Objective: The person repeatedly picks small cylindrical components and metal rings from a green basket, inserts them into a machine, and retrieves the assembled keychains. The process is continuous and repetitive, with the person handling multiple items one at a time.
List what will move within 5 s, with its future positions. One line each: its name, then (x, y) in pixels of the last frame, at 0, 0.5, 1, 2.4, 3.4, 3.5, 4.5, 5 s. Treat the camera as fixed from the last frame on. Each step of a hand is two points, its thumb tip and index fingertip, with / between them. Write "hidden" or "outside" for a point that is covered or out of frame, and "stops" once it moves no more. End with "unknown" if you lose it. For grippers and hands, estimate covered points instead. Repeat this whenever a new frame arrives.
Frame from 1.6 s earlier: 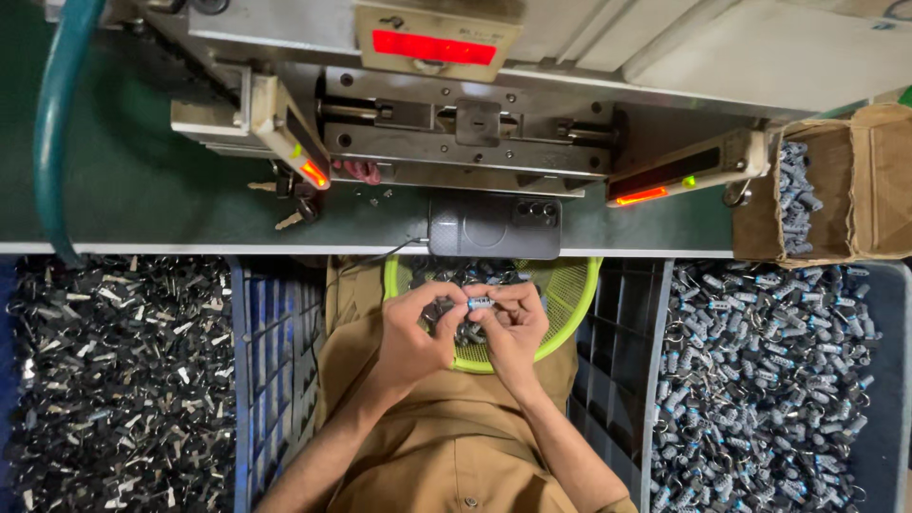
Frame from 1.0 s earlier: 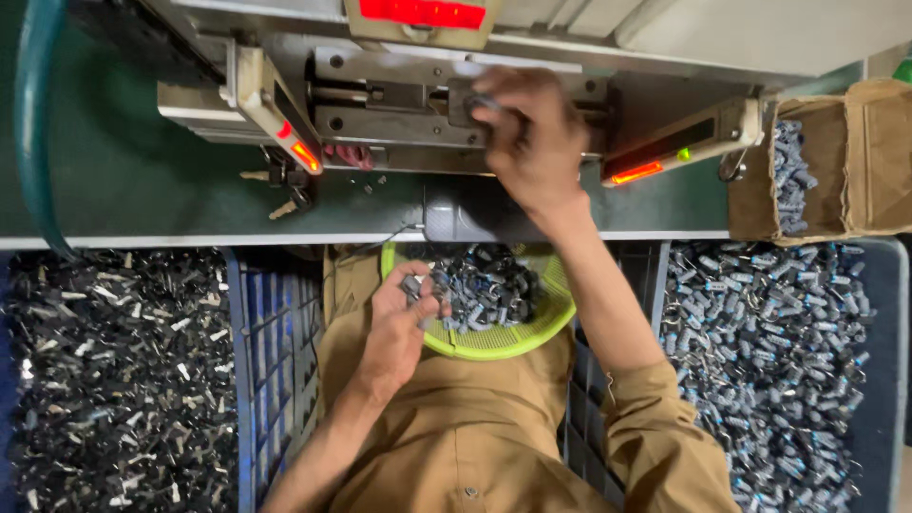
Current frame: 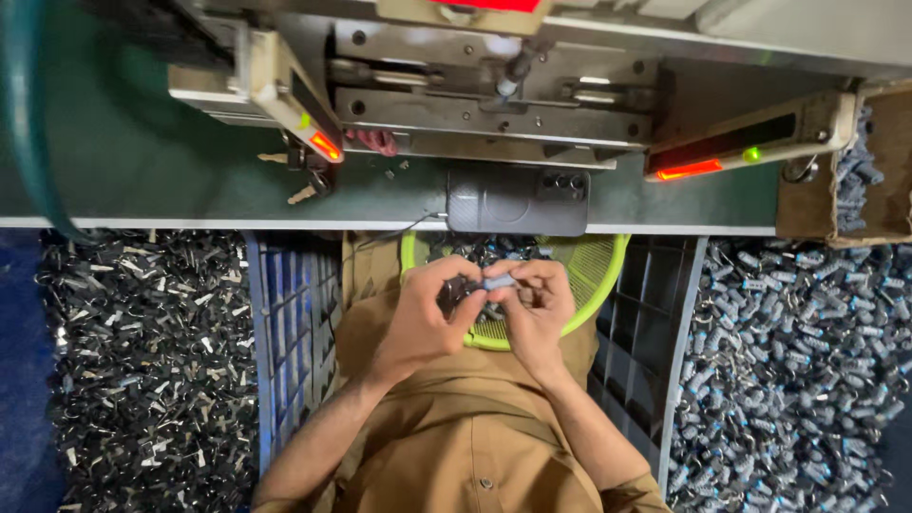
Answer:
grey lock cylinder: (497, 282) (537, 230) (498, 84) hidden hidden hidden hidden hidden
grey lock cylinder: hidden hidden (465, 293) (544, 71) (496, 93) (496, 93) hidden hidden
grey lock cylinder: hidden hidden hidden hidden (522, 292) (523, 290) (510, 86) (510, 86)
black-headed key: (456, 291) (427, 292) (419, 290) (429, 324) (485, 293) (485, 294) hidden (451, 289)
left hand: (482, 294)/(475, 285) (448, 290)/(448, 282) (448, 289)/(422, 284) (398, 287)/(392, 268) (497, 309)/(490, 305) (496, 310)/(490, 307) (436, 291)/(456, 297) (465, 286)/(457, 274)
right hand: (496, 288)/(521, 277) (532, 226)/(568, 217) (522, 94)/(520, 95) (567, 73)/(571, 64) (521, 295)/(542, 290) (521, 292)/(541, 286) (540, 168)/(531, 152) (488, 288)/(504, 272)

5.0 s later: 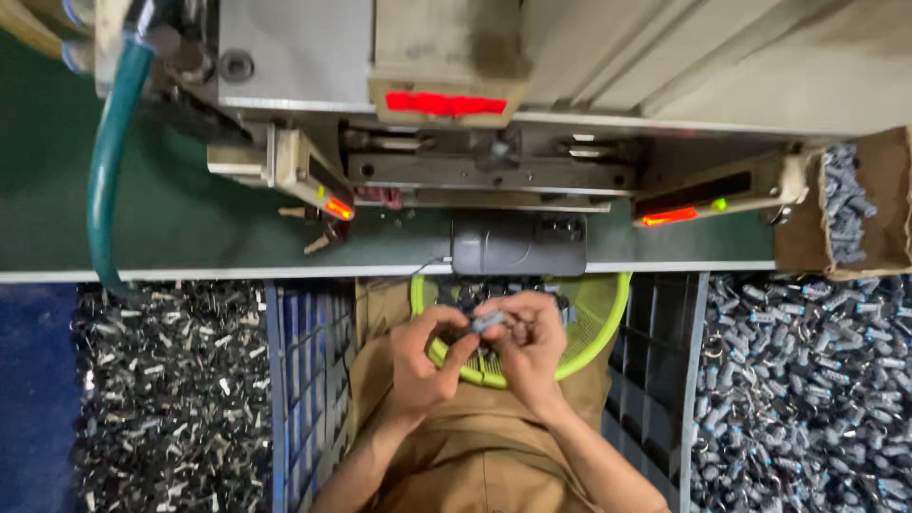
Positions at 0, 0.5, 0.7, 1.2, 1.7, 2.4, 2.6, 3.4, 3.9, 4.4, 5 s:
grey lock cylinder: (487, 322) (528, 294) (511, 149) (495, 149) (495, 149) hidden hidden hidden hidden hidden hidden
grey lock cylinder: hidden hidden hidden hidden (511, 328) (509, 193) (509, 142) (498, 152) hidden hidden hidden
grey lock cylinder: hidden hidden hidden hidden hidden hidden (503, 368) (506, 326) (508, 312) (502, 142) (495, 154)
black-headed key: hidden hidden hidden hidden (483, 335) (456, 333) (461, 380) (476, 332) hidden hidden hidden
left hand: (470, 327)/(462, 315) outside/(306, 506) (496, 368)/(480, 340) (485, 309)/(482, 312) (492, 337)/(488, 325) (457, 334)/(465, 340) (448, 351)/(469, 372) (486, 333)/(483, 319) (305, 476)/(332, 448) (472, 302)/(471, 295) (505, 335)/(485, 324)
right hand: (495, 327)/(509, 311) (525, 299)/(556, 285) (528, 160)/(523, 147) (543, 213)/(522, 189) (518, 332)/(534, 312) (549, 202)/(551, 191) (529, 136)/(517, 128) (516, 334)/(520, 321) (502, 308)/(525, 294) (516, 141)/(508, 142) (517, 335)/(514, 324)

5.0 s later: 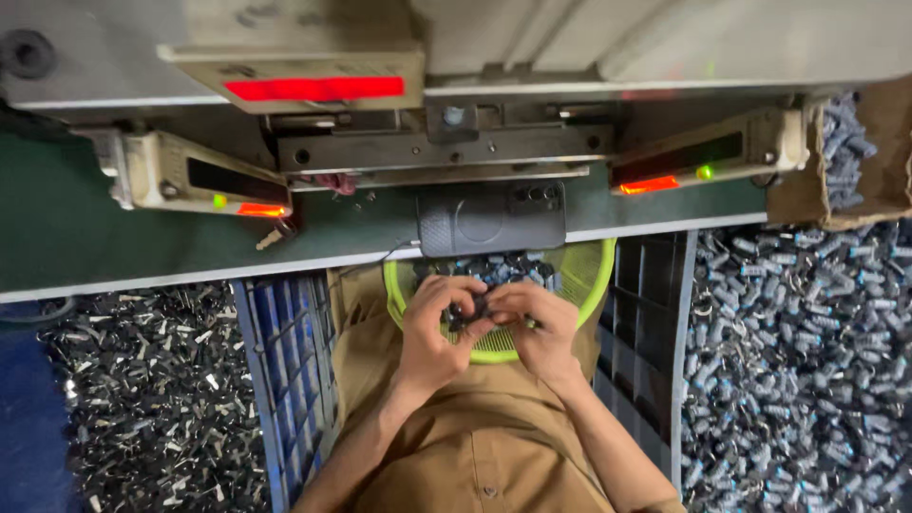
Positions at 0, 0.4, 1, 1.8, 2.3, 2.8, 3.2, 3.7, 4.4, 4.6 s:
grey lock cylinder: hidden (499, 295) (450, 89) (459, 107) hidden hidden hidden hidden hidden hidden
grey lock cylinder: hidden hidden hidden (478, 292) (499, 263) (459, 99) (460, 100) (460, 100) hidden hidden
grey lock cylinder: hidden hidden hidden hidden hidden hidden hidden (466, 306) (471, 103) (470, 86)
black-headed key: (475, 306) (464, 307) (430, 304) (439, 307) hidden hidden hidden hidden hidden hidden
black-headed key: hidden hidden hidden hidden hidden hidden hidden (440, 309) (403, 340) hidden
left hand: (485, 310)/(463, 301) (482, 316)/(477, 304) (437, 310)/(443, 301) (453, 320)/(447, 292) (358, 387)/(397, 365) (450, 286)/(450, 272) (466, 297)/(456, 283) (458, 320)/(459, 304) (421, 333)/(413, 334) (270, 416)/(302, 407)
right hand: (498, 307)/(493, 298) (500, 301)/(530, 287) (479, 96)/(476, 90) (482, 294)/(497, 279) (488, 266)/(520, 254) (476, 101)/(468, 101) (497, 276)/(492, 276) (476, 305)/(483, 299) (506, 121)/(495, 115) (482, 96)/(474, 85)

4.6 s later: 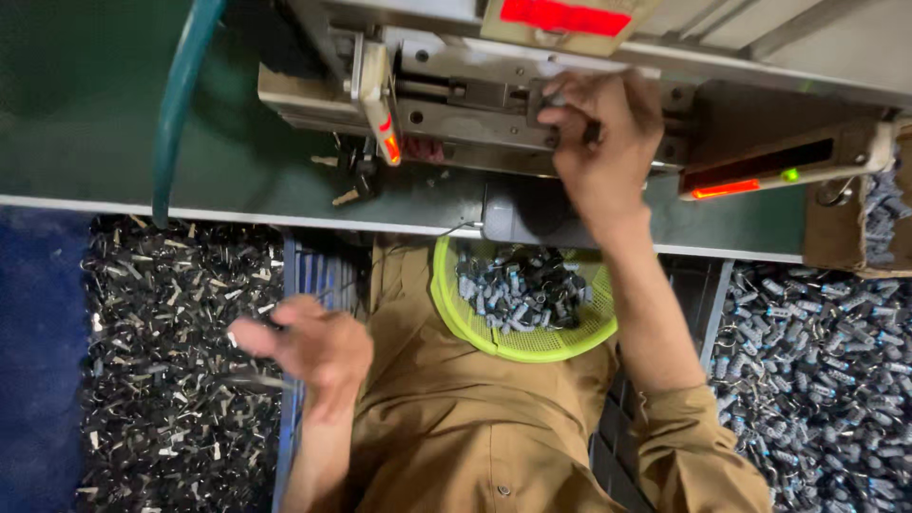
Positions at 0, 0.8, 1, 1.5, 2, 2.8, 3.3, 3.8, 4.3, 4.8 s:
grey lock cylinder: hidden hidden (511, 291) (587, 225) (555, 110) (555, 110) hidden hidden hidden hidden
grey lock cylinder: hidden hidden hidden hidden hidden (534, 297) (561, 111) (551, 109) (551, 109) hidden
grey lock cylinder: hidden hidden hidden hidden hidden hidden hidden (518, 279) (523, 291) (541, 99)
black-headed key: hidden hidden (485, 304) (251, 312) hidden hidden hidden hidden hidden hidden
black-headed key: hidden hidden hidden hidden hidden hidden (486, 303) (493, 286) (493, 299) (503, 310)
left hand: (330, 357)/(359, 355) (495, 289)/(496, 282) (487, 297)/(486, 286) (281, 331)/(293, 279) (502, 299)/(502, 290) (499, 318)/(519, 301) (477, 305)/(478, 305) (463, 283)/(474, 293) (501, 302)/(497, 300) (511, 314)/(502, 301)
right hand: (571, 104)/(569, 91) (524, 301)/(530, 280) (512, 294)/(516, 278) (579, 222)/(622, 216) (598, 154)/(579, 143) (530, 305)/(551, 291) (593, 134)/(593, 115) (548, 265)/(555, 229) (523, 293)/(546, 282) (570, 115)/(565, 95)

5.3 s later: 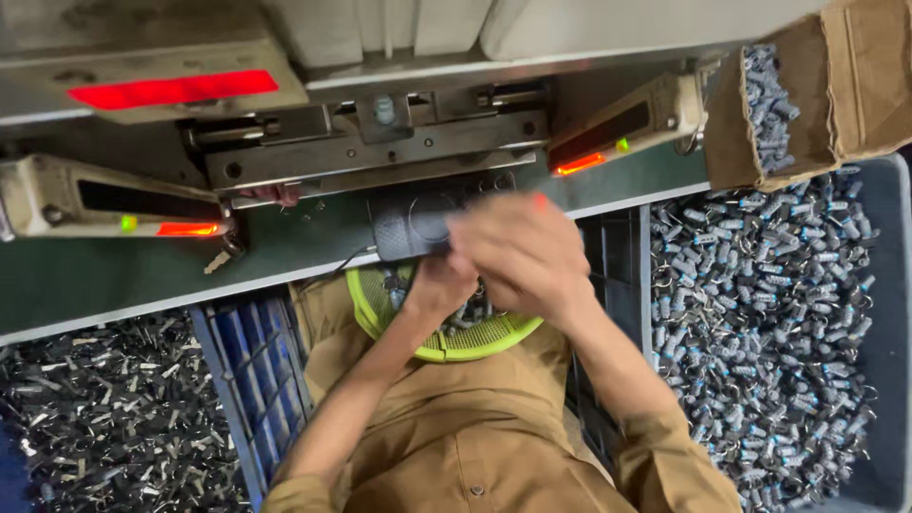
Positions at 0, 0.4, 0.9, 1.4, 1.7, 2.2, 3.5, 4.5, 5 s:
grey lock cylinder: hidden (461, 309) (437, 276) (386, 105) (394, 98) (395, 110) hidden hidden hidden
grey lock cylinder: hidden hidden hidden hidden hidden (419, 290) (385, 108) hidden hidden
grey lock cylinder: hidden hidden hidden hidden hidden hidden hidden (457, 291) (396, 97)
left hand: (467, 270)/(478, 255) (432, 322)/(454, 299) (400, 309)/(416, 292) (390, 311)/(390, 303) (396, 299)/(414, 314) (416, 307)/(402, 290) (482, 262)/(479, 238) (432, 310)/(434, 302) (397, 307)/(396, 299)
right hand: (470, 249)/(466, 240) (461, 299)/(454, 294) (443, 283)/(457, 261) (414, 96)/(404, 98) (414, 94)/(398, 91) (449, 290)/(441, 287) (467, 224)/(445, 204) (460, 300)/(479, 279) (425, 102)/(407, 93)

